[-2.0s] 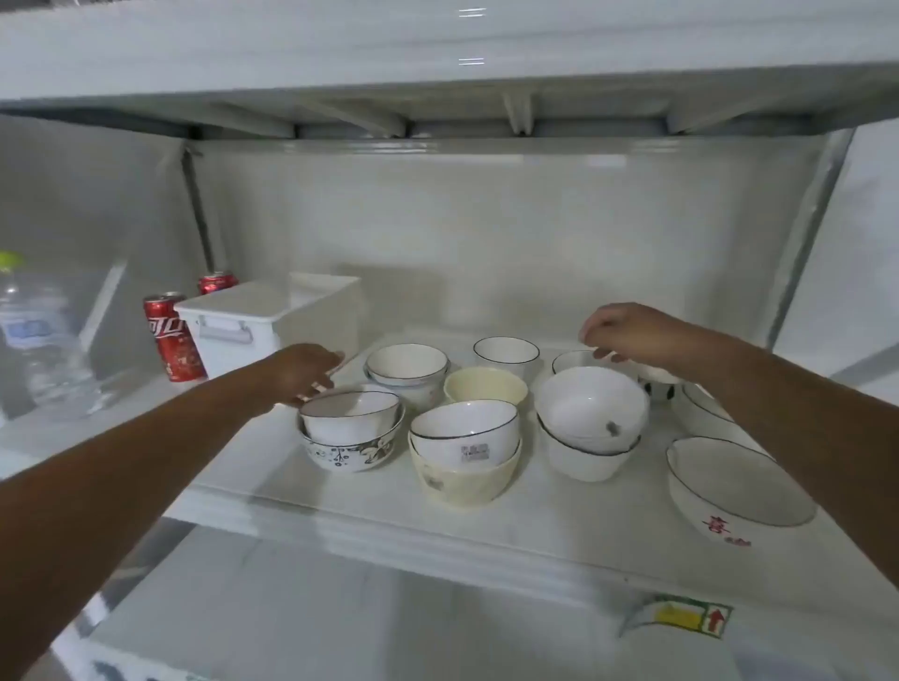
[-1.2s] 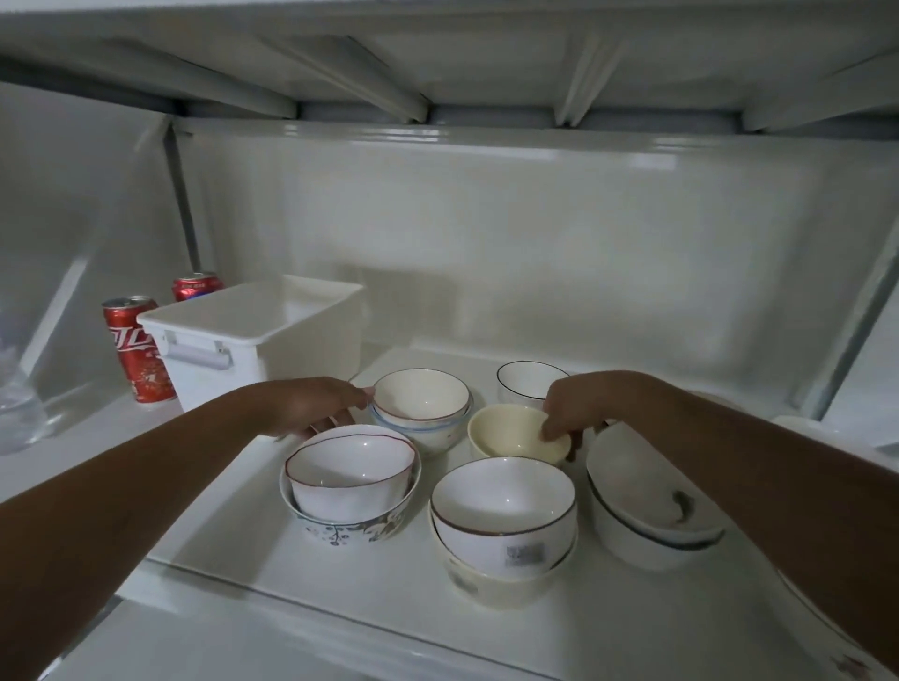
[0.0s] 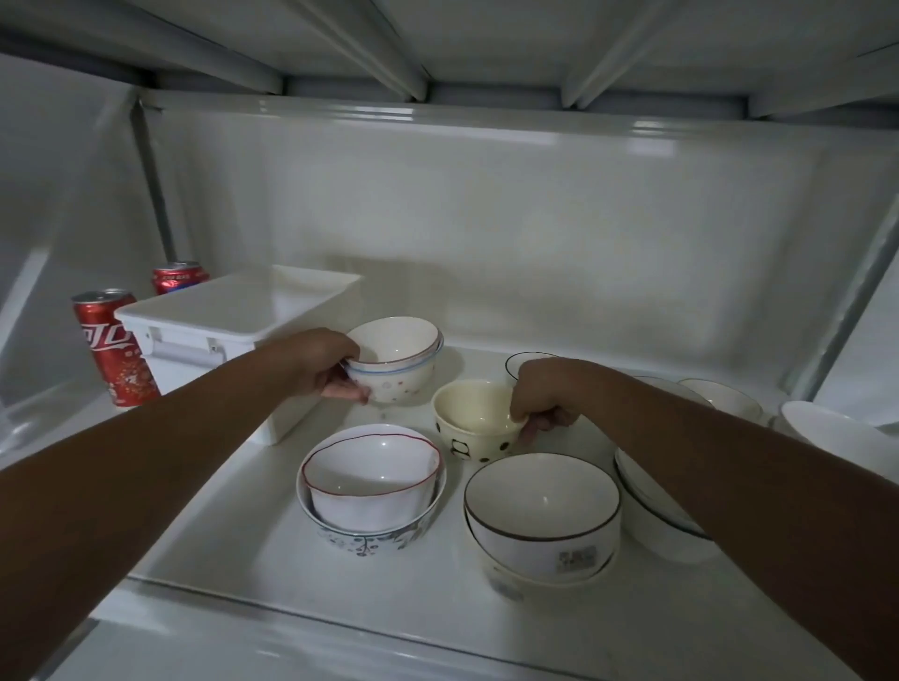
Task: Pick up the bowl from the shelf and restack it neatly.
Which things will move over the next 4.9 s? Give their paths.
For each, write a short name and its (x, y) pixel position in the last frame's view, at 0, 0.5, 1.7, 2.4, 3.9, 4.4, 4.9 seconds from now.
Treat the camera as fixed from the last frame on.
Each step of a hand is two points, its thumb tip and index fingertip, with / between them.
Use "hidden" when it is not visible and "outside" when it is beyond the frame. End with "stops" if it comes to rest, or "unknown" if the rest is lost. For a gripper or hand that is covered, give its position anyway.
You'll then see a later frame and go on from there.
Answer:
blue-rimmed speckled bowl: (393, 378) (422, 358) (445, 376) (443, 372) (431, 321) (403, 311) (436, 327)
white bowl with thin brown rim: (391, 344) (419, 323) (445, 344) (443, 340) (425, 288) (397, 278) (432, 292)
cream bowl with black spots: (478, 420) (441, 398) (442, 390) stops
small white black-rimmed bowl: (523, 365) (523, 365) (523, 365) (523, 365) (524, 346) (497, 332) (526, 350)
left hand: (354, 361)/(361, 372) (374, 342)/(387, 365) (402, 361)/(406, 384) (405, 355)/(408, 368) (382, 315)/(393, 320) (352, 299)/(363, 308) (384, 310)/(393, 323)
right hand: (528, 411)/(529, 415) (494, 389)/(478, 406) (476, 350)/(480, 360) (474, 338)/(480, 361) (561, 345)/(559, 340) (534, 328)/(534, 322) (560, 346)/(567, 341)

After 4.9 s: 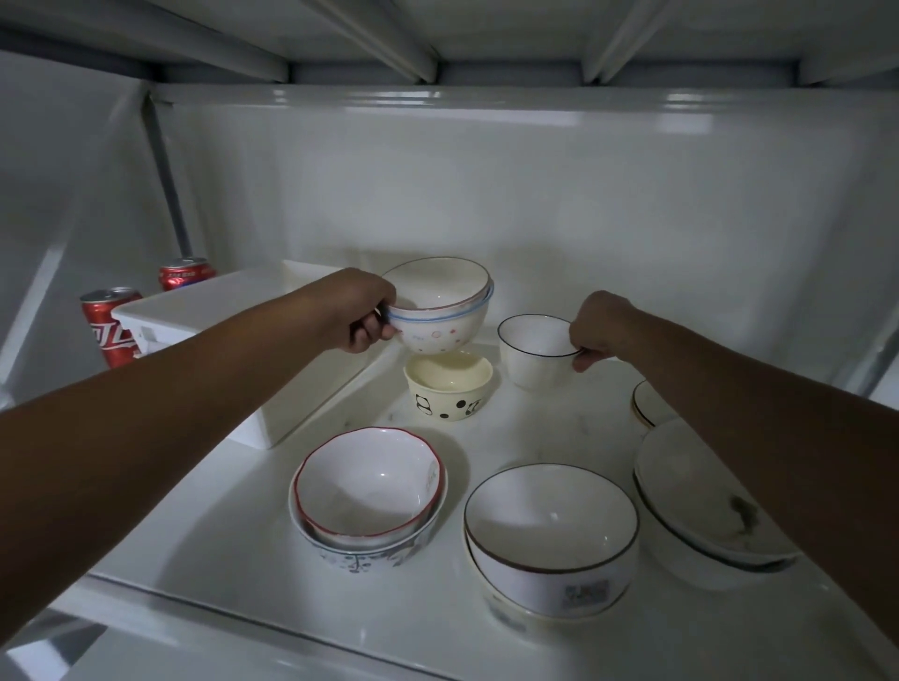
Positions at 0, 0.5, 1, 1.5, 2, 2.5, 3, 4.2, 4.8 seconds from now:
blue-rimmed speckled bowl: (440, 326) (462, 335) (545, 345) (551, 372) (550, 375) (547, 375) (551, 379) (548, 358) (618, 328)
white bowl with thin brown rim: (435, 288) (460, 298) (544, 308) (555, 339) (553, 342) (553, 340) (550, 336) (449, 356) (450, 352)
small white black-rimmed bowl: (538, 350) (552, 383) (549, 405) (549, 405) (549, 405) (549, 405) (549, 405) (549, 405) (563, 389)
left hand: (387, 307)/(395, 321) (412, 319)/(424, 332) (494, 329)/(506, 337) (518, 337)/(512, 354) (506, 314)/(507, 351) (499, 361)/(506, 362) (491, 328)/(508, 333) (417, 332)/(406, 334) (550, 414)/(542, 399)
right hand: (578, 344)/(585, 339) (576, 382)/(586, 378) (595, 314)/(590, 322) (597, 355)/(593, 363) (604, 361)/(600, 371) (606, 352)/(600, 368) (604, 324)/(595, 331) (600, 351)/(599, 357) (680, 332)/(678, 333)

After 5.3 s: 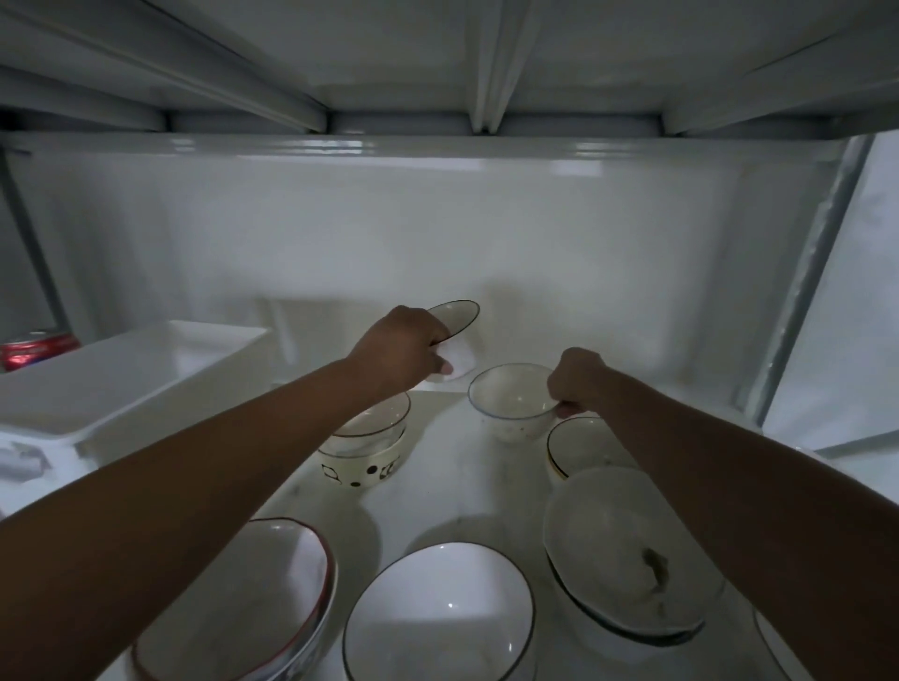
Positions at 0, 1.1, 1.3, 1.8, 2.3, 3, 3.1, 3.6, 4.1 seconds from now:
blue-rimmed speckled bowl: (514, 402) (480, 441) (481, 444) (470, 442) stops
small white black-rimmed bowl: (449, 340) (484, 412) (484, 412) (466, 415) stops
red-rimmed scalloped bowl: (236, 601) (236, 601) (236, 601) (236, 601) (236, 601) (276, 569) (277, 567) (284, 554) (335, 484)
floral patterned bowl: (302, 654) (302, 654) (302, 654) (302, 654) (302, 654) (278, 637) (281, 635) (289, 627) (300, 584)
left hand: (446, 368)/(425, 365) (466, 426)/(446, 431) (475, 424)/(457, 436) (414, 382)/(429, 372) (234, 529)/(226, 564) (224, 536)/(250, 576) (225, 539)/(252, 575) (231, 531)/(254, 577) (234, 558)/(278, 555)
right hand: (547, 392)/(550, 392) (515, 405)/(521, 416) (497, 405)/(521, 410) (468, 386)/(483, 400) (308, 522)/(340, 535) (333, 532)/(339, 541) (335, 526)/(340, 538) (339, 505)/(325, 515) (380, 463)/(370, 464)

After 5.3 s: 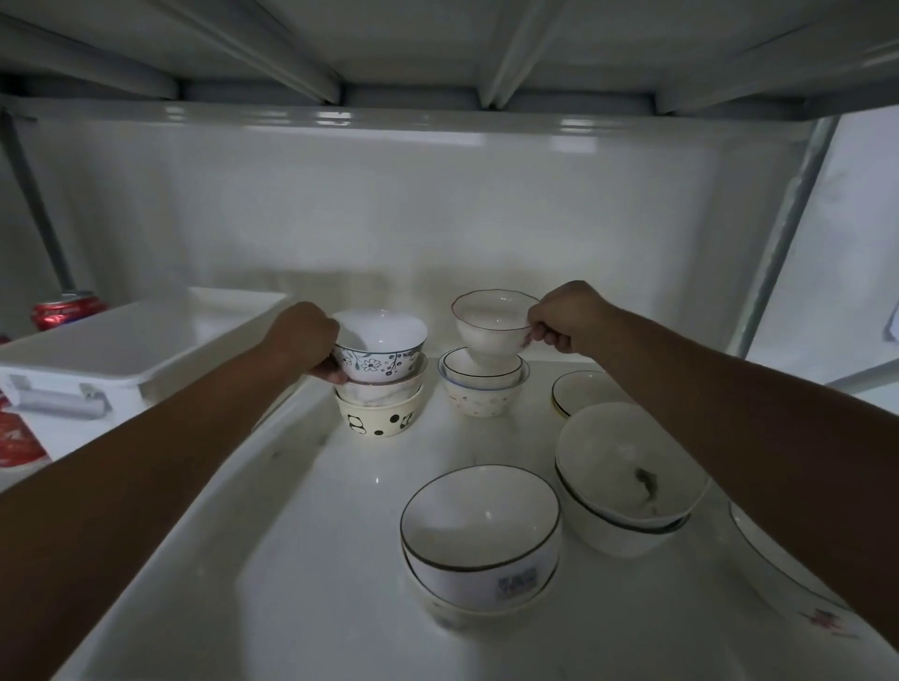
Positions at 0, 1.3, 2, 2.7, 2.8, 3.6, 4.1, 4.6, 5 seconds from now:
red-rimmed scalloped bowl: (496, 322) (481, 350) stops
white brown-rimmed bowl with QR sticker: (480, 532) (480, 532) (480, 532) (483, 535) (482, 532) (434, 466) (433, 469) (444, 507) (444, 507)
cream textured bowl: (476, 612) (476, 612) (476, 612) (503, 622) (504, 617) (445, 531) (441, 536) (442, 547) (442, 547)
white ribbed bowl with fish motif: (629, 462) (629, 462) (629, 462) (601, 448) (599, 445) (542, 430) (542, 431) (498, 373) (411, 399)
white black-rimmed bowl: (618, 535) (618, 535) (618, 535) (619, 528) (614, 526) (554, 504) (554, 483) stops
left hand: (365, 348)/(344, 361) (329, 358)/(337, 361) (334, 345)/(331, 356) (437, 543)/(432, 597) (417, 547)/(437, 578) (367, 445)/(379, 469) (368, 432)/(384, 446) (357, 387)/(369, 411) (343, 371)/(384, 381)
right hand: (539, 328)/(537, 333) (549, 321)/(556, 335) (721, 361)/(718, 382) (657, 462)/(651, 469) (663, 460)/(648, 462) (601, 437)/(596, 456) (616, 430)/(606, 448) (558, 375)/(555, 390) (476, 388)/(468, 404)

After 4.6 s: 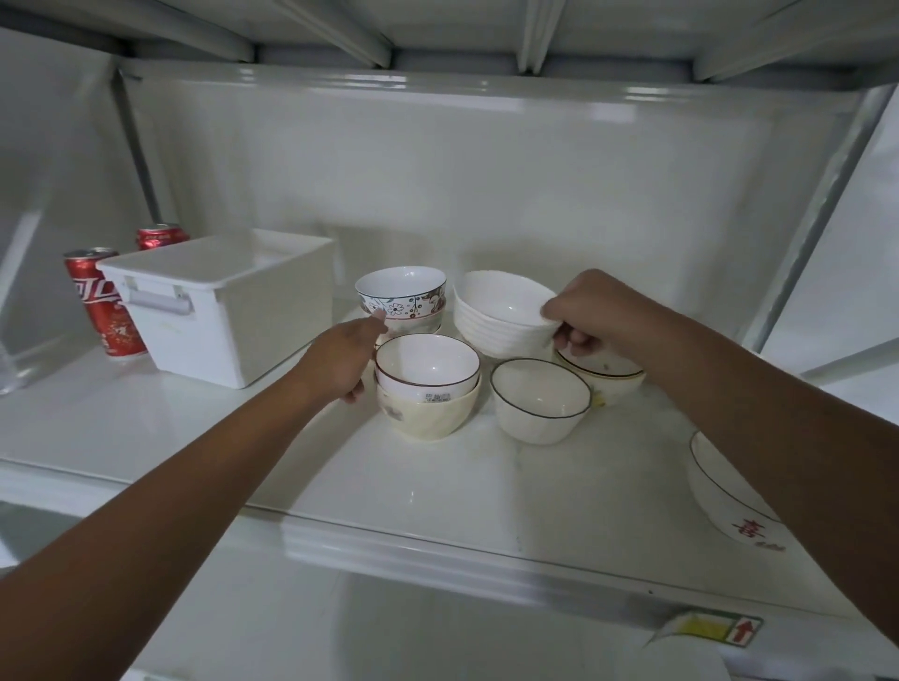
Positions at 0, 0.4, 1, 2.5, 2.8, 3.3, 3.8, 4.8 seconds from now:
white ribbed bowl with fish motif: (504, 313) (425, 326) (428, 346) stops
white black-rimmed bowl: (539, 400) (539, 400) (539, 400) (539, 400) (543, 392) (596, 324) (617, 344) (608, 351)
left hand: (381, 309)/(391, 335) (370, 292)/(404, 308) (379, 327)/(409, 330) (549, 416)/(545, 387) (539, 419)/(547, 406) (589, 354)/(581, 358) (598, 357)/(589, 363) (674, 414)/(664, 438)
right hand: (556, 318)/(551, 330) (482, 322)/(473, 334) (487, 337)/(478, 346) (632, 374)/(627, 394) (653, 349)/(652, 395) (699, 341)/(688, 388) (813, 351)/(792, 374) (768, 423)/(765, 476)

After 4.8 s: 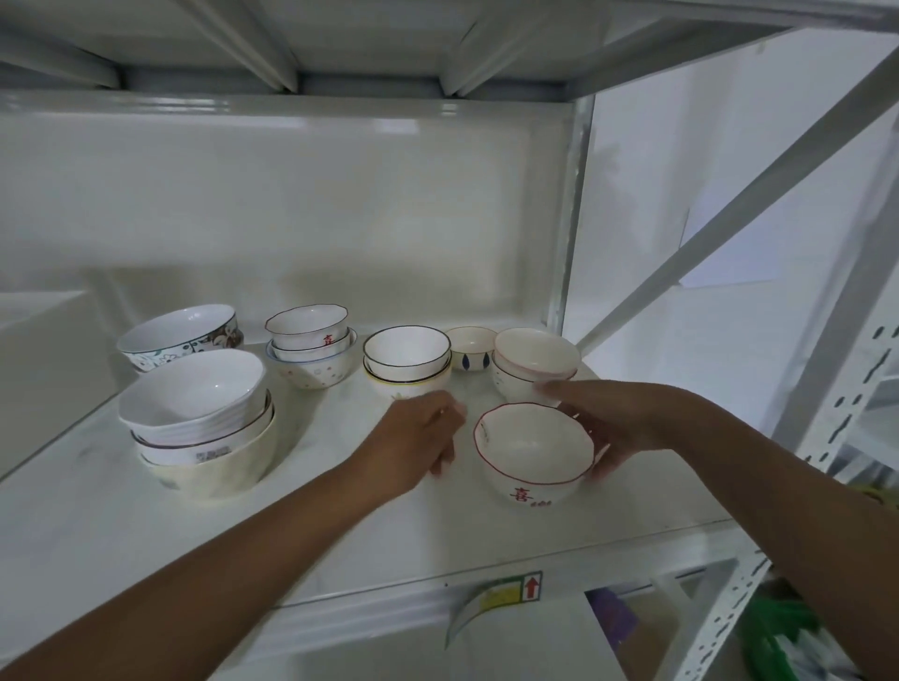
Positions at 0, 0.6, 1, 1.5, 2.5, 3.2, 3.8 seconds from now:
red-rimmed bowl with red character: (534, 454) (541, 371) (543, 337) (532, 343) (506, 335) stops
small cream bowl with blue leaves: (471, 348) (471, 348) (471, 348) (471, 348) (463, 327) (401, 341) (404, 348)
left hand: (460, 405)/(459, 429) (474, 367)/(491, 383) (384, 426)/(381, 447) (381, 457)/(378, 445) (368, 442)/(375, 426) (370, 386)/(367, 372) (389, 401)/(383, 368)
right hand: (536, 393)/(549, 437) (565, 354)/(563, 379) (599, 326)/(586, 338) (569, 330)/(590, 350) (490, 326)/(503, 328) (435, 324)/(439, 330) (430, 321)/(444, 329)

